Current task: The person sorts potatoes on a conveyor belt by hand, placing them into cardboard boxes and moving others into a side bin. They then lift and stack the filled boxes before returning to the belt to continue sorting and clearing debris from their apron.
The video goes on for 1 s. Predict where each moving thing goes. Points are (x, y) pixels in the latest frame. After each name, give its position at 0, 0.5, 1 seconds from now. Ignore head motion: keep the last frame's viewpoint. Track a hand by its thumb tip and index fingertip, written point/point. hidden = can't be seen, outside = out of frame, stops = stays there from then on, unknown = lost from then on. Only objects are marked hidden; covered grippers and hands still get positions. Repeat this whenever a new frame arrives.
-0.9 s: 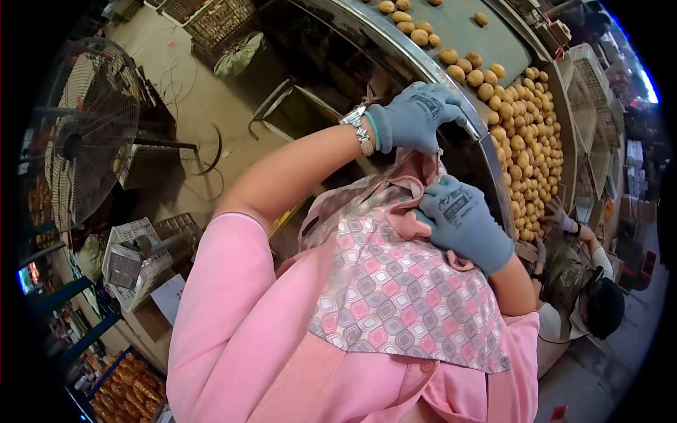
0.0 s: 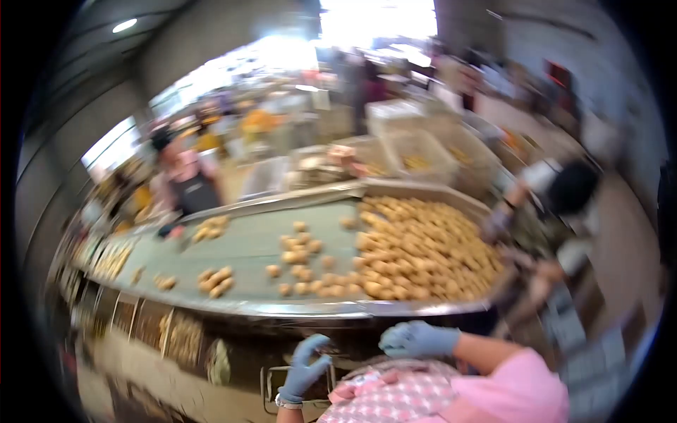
small yellow-brown potato: (285, 289) (285, 289) (321, 313)
left hand: (331, 360)/(327, 341) (366, 282)/(364, 269) (349, 279)/(342, 266)
right hand: (392, 355)/(389, 351) (460, 316)/(457, 312) (409, 267)/(401, 260)

